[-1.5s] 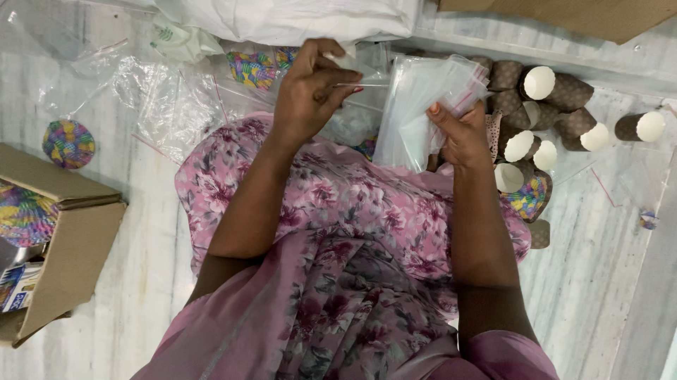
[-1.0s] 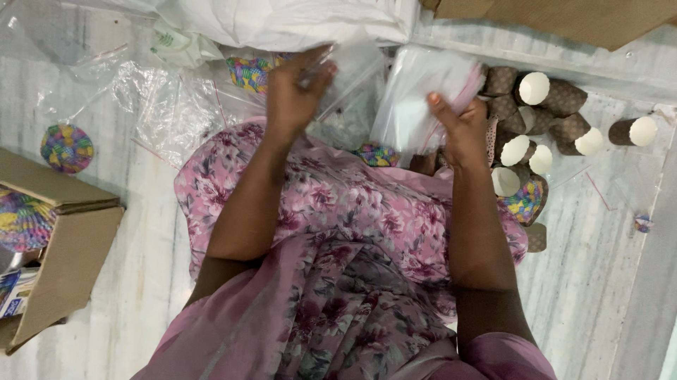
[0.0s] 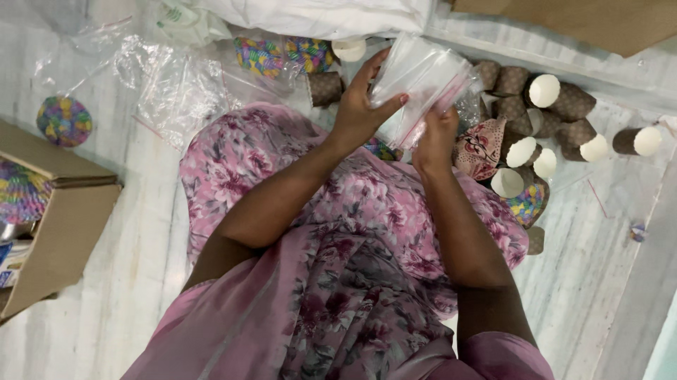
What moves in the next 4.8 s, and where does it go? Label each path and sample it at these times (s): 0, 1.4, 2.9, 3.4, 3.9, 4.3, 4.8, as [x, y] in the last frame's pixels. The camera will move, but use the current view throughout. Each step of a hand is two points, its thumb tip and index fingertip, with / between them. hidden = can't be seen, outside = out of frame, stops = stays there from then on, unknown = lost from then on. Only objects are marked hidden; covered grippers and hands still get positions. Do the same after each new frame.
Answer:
clear zip bag: [264, 84] [396, 74] hidden hidden hidden hidden hidden
clear zip bag: [193, 90] [193, 90] [193, 90] [193, 90] [190, 92] [382, 68] [429, 87]
left hand: [406, 100]/[390, 50] [366, 45]/[368, 67] [413, 91]/[414, 48] [211, 105]/[182, 97] [227, 93]/[207, 74] [343, 54]/[325, 66] [404, 90]/[399, 77]
right hand: [427, 96]/[425, 85] [424, 97]/[432, 81] [416, 91]/[423, 75] [433, 86]/[439, 73] [433, 84]/[440, 71] [428, 86]/[430, 76] [419, 95]/[422, 82]

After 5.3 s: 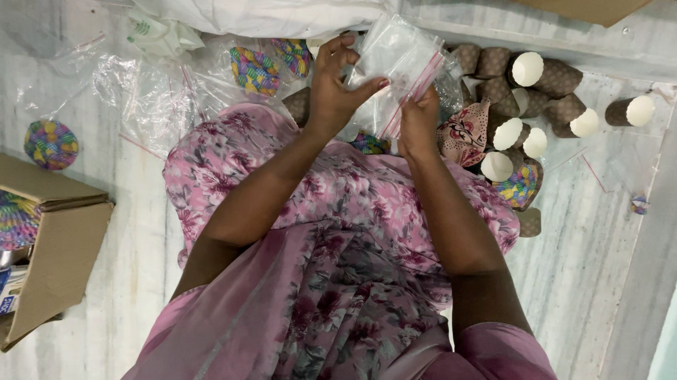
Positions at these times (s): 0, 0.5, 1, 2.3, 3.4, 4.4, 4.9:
stack of clear zip bags with pink seals: [398, 74] [393, 73] [401, 72] [417, 76] [402, 87] [398, 100] [455, 60]
clear zip bag: [231, 76] [231, 76] [240, 79] [336, 59] [348, 68] [353, 67] [355, 67]
left hand: [386, 83]/[362, 62] [386, 78]/[354, 36] [236, 93]/[236, 72] [327, 35]/[315, 2] [350, 55]/[336, 10] [363, 108]/[369, 54] [342, 62]/[330, 5]
right hand: [400, 89]/[400, 76] [418, 79]/[407, 59] [406, 74]/[417, 60] [422, 85]/[419, 63] [407, 90]/[409, 69] [404, 100]/[405, 81] [461, 63]/[475, 49]

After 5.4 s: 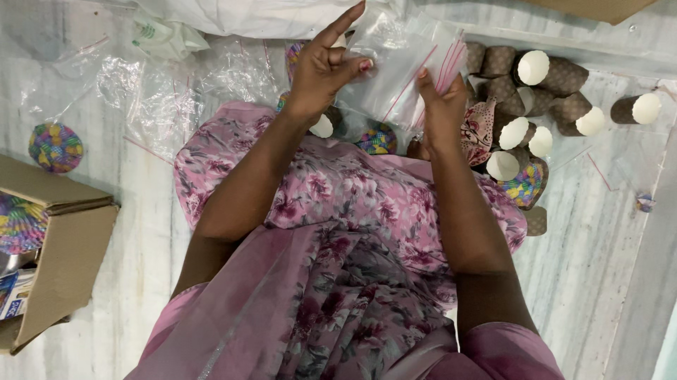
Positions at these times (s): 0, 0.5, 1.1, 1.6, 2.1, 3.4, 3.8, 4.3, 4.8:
stack of clear zip bags with pink seals: [418, 74] [414, 74] [400, 77] [410, 68] [400, 80] [434, 56] [414, 73] stops
clear zip bag: [391, 69] [406, 68] hidden hidden hidden hidden hidden hidden hidden
large clear plastic bag: [237, 72] [237, 72] [237, 72] [242, 76] [289, 40] [362, 83] stops
large clear zip bag: hidden hidden hidden hidden [258, 83] [237, 78] [258, 67] [280, 77] [376, 73]
left hand: [368, 64]/[357, 4] [384, 70]/[380, 53] [387, 71]/[369, 32] [245, 68]/[223, 43] [261, 18]/[254, 17] [258, 72]/[255, 68] [264, 32]/[263, 25] [249, 58]/[235, 51] [293, 53]/[301, 6]
right hand: [422, 71]/[429, 62] [416, 83]/[422, 65] [421, 79]/[411, 66] [415, 72]/[429, 55] [405, 84]/[408, 68] [440, 61]/[453, 47] [416, 73]/[424, 67] stops

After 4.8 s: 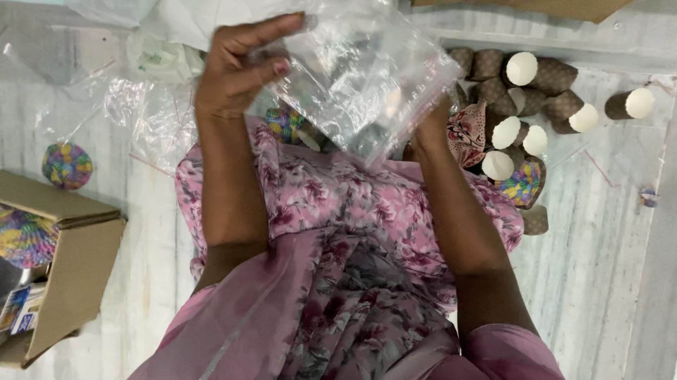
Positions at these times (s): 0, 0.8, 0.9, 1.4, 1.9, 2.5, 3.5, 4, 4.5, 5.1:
stack of clear zip bags with pink seals: [407, 79] [409, 71] [409, 73] [366, 98] [395, 81] [370, 99] [375, 95] [380, 90] [407, 78] [418, 82]
large clear zip bag: [365, 79] [390, 96] [389, 96] [345, 105] [384, 90] [363, 99] [370, 95] [377, 93] hidden hidden
left hand: [283, 65]/[288, 20] [408, 117]/[419, 76] [409, 119]/[414, 70] [396, 96]/[384, 28] [364, 86]/[357, 30] [360, 80]/[360, 67] [377, 87]/[376, 65] [374, 88]/[400, 72] [316, 48]/[327, 32] [391, 104]/[388, 58]
right hand: [405, 78]/[411, 67] [415, 84]/[420, 70] [413, 86]/[415, 74] [370, 105]/[373, 99] [396, 88]/[399, 79] [380, 102]/[379, 89] [388, 91]/[384, 86] [407, 80]/[395, 81] [413, 81]/[411, 75] [419, 83]/[423, 77]

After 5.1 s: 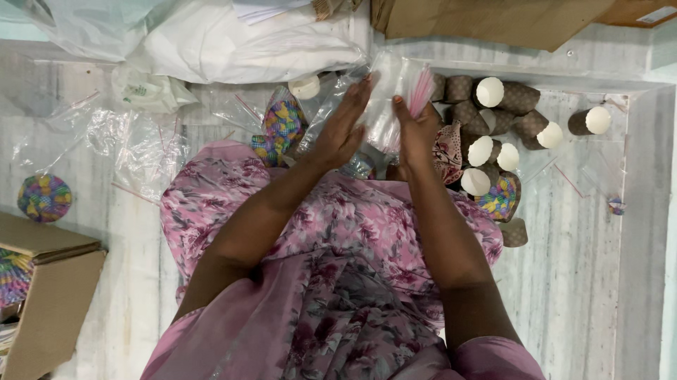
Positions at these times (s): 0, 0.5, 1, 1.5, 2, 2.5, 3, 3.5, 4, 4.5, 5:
stack of clear zip bags with pink seals: [396, 100] [394, 102] [384, 105] [378, 106] [387, 100] [388, 101] [392, 98] [393, 97] [360, 121] [355, 137] [358, 120]
large clear zip bag: hidden [366, 94] [350, 102] [334, 103] [345, 99] [351, 99] [350, 96] [404, 121] [357, 126] [344, 156] [355, 123]
left hand: [371, 122]/[366, 79] [352, 92]/[343, 67] [340, 82]/[341, 75] [292, 44]/[295, 62] [311, 67]/[313, 67] [324, 79]/[325, 58] [318, 80]/[324, 68] [387, 135]/[395, 93] [355, 147]/[357, 125] [320, 167]/[341, 158] [368, 118]/[352, 94]
right hand: [397, 102]/[400, 96] [399, 93]/[403, 92] [389, 97]/[399, 89] [383, 101]/[388, 96] [393, 99]/[399, 96] [395, 98]/[399, 92] [399, 96]/[404, 93] [385, 102]/[389, 93] [362, 119]/[365, 110] [357, 135]/[359, 126] [366, 120]/[365, 110]

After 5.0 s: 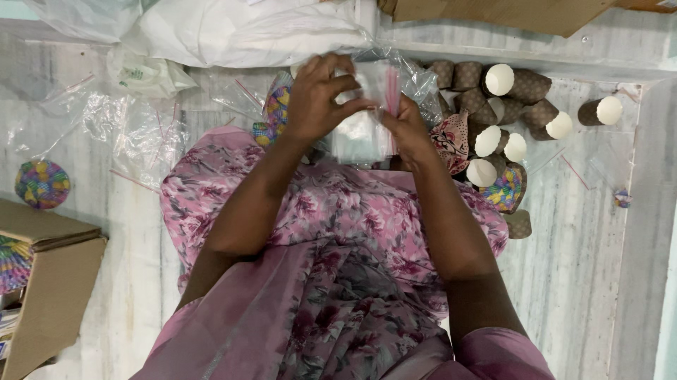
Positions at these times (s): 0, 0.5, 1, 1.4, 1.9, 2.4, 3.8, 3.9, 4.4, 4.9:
stack of clear zip bags with pink seals: [363, 111] [360, 107] [361, 106] [379, 94] [379, 93] [377, 103] [370, 104] [368, 103] [358, 109] [359, 113]
clear zip bag: [235, 97] [235, 97] [235, 97] [239, 96] [254, 89] [342, 51] [358, 71] [360, 84] [356, 108] [354, 112]
left hand: [373, 109]/[357, 83] [370, 94]/[338, 33] [326, 78]/[332, 65] [252, 103]/[211, 99] [249, 57]/[243, 79] [317, 66]/[316, 60] [331, 74]/[309, 29] [336, 83]/[314, 22] [345, 105]/[349, 74] [351, 115]/[337, 41]
right hand: [371, 111]/[370, 100] [398, 89]/[375, 94] [365, 111]/[369, 96] [384, 98]/[389, 84] [385, 97]/[391, 82] [382, 103]/[386, 92] [383, 107]/[387, 87] [377, 108]/[387, 94] [369, 117]/[370, 98] [366, 115]/[365, 99]

